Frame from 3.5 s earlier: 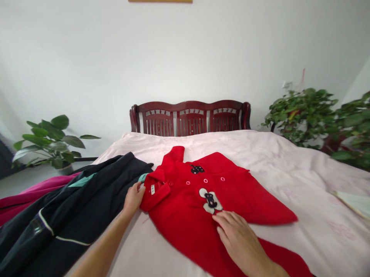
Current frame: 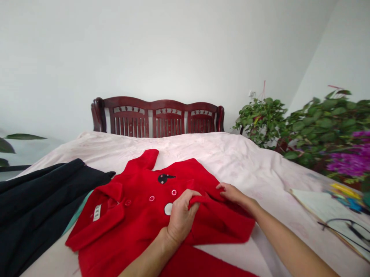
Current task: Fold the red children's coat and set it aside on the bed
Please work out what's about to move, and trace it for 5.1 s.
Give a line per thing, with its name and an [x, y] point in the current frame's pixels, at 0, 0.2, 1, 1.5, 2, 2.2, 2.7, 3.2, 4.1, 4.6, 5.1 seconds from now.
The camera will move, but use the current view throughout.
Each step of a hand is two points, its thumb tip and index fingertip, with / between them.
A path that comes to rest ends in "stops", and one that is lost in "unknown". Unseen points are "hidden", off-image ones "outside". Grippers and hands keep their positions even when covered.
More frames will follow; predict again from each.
left hand: [198, 199]/[202, 199] [202, 187]/[205, 185] [159, 199]/[156, 187] [159, 199]/[156, 189] [159, 199]/[156, 188] [159, 199]/[156, 186] [159, 202]/[155, 188] [149, 216]/[148, 199] outside/[153, 275] outside/[116, 271] [106, 251]/[111, 249]
right hand: [223, 193]/[216, 190] [226, 183]/[221, 189] [221, 179]/[221, 183] [204, 174]/[209, 175] [206, 169]/[209, 168] [211, 170]/[213, 170] [178, 185]/[178, 174] [210, 195]/[210, 184] outside/[220, 256] outside/[217, 276] [170, 232]/[169, 213]

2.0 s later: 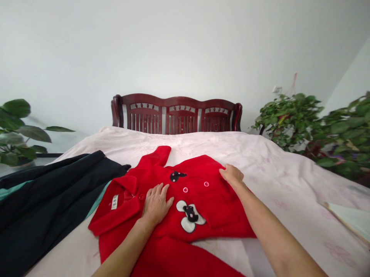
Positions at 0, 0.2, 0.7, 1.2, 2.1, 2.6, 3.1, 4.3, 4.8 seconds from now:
left hand: [172, 196]/[169, 184] [172, 196]/[169, 183] [171, 199]/[168, 185] [162, 211]/[161, 194] outside/[166, 273] [117, 272]/[131, 261] [122, 240]/[127, 238] [117, 254]/[118, 246] [141, 252]/[146, 226]
right hand: [221, 169]/[225, 169] [226, 171]/[229, 171] [191, 184]/[191, 173] [224, 197]/[225, 186] outside/[237, 266] outside [183, 231]/[182, 212] [171, 207]/[177, 192] [160, 208]/[150, 191]

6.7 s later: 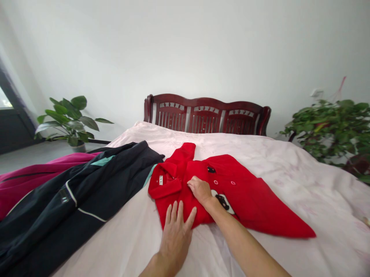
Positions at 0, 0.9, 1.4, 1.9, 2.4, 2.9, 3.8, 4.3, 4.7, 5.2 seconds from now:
right hand: [189, 184]/[188, 186] [189, 180]/[188, 181] [194, 176]/[192, 178] [190, 183]/[188, 185] [192, 184]/[190, 186] [185, 194]/[184, 196] [192, 187]/[190, 189] [190, 192]/[189, 195] [194, 184]/[192, 187] [195, 184]/[191, 186]

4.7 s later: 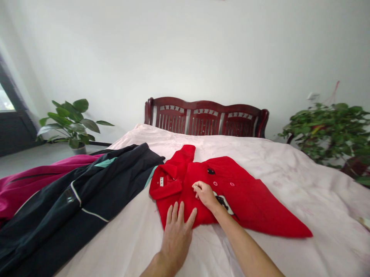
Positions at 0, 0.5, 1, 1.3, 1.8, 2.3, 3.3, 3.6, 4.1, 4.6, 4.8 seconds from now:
left hand: [190, 225]/[196, 209] [190, 225]/[196, 208] [191, 225]/[196, 209] [189, 225]/[196, 209] [187, 224]/[196, 209] [182, 237]/[194, 224] [182, 235]/[194, 224] [179, 235]/[193, 223] [179, 235]/[194, 223] [179, 235]/[193, 223] [180, 228]/[191, 219]
right hand: [195, 185]/[193, 189] [195, 186]/[192, 187] [189, 194]/[189, 198] [195, 188]/[192, 190] [189, 202]/[187, 205] [193, 200]/[191, 204] [196, 197]/[194, 199] [204, 193]/[200, 191] [208, 186]/[208, 190] [209, 189]/[207, 182] [208, 187]/[208, 184]

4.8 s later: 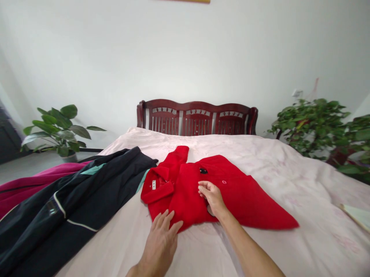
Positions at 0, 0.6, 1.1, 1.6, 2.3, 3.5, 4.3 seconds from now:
left hand: [171, 230]/[183, 220] [182, 173]/[181, 172] [192, 189]/[195, 175] [200, 195]/[199, 185] [200, 192]/[198, 188] [194, 187]/[197, 187] [175, 190]/[171, 180]
right hand: [199, 186]/[199, 184] [199, 190]/[198, 198] [204, 188]/[199, 187] [208, 184]/[204, 178] [207, 183]/[201, 181] [217, 178]/[211, 179] [199, 191]/[198, 189]

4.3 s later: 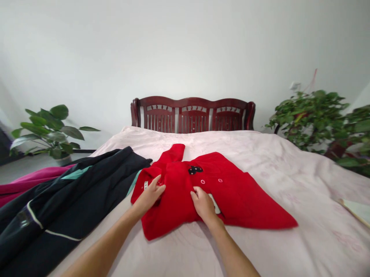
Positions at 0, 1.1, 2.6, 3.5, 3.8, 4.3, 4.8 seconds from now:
left hand: [166, 192]/[163, 181] [160, 217]/[165, 208] unknown
right hand: [193, 192]/[192, 189] [183, 193]/[183, 180] [178, 196]/[176, 189] [183, 194]/[177, 190] [188, 195]/[180, 195] [184, 198]/[177, 200] [177, 216]/[175, 194]

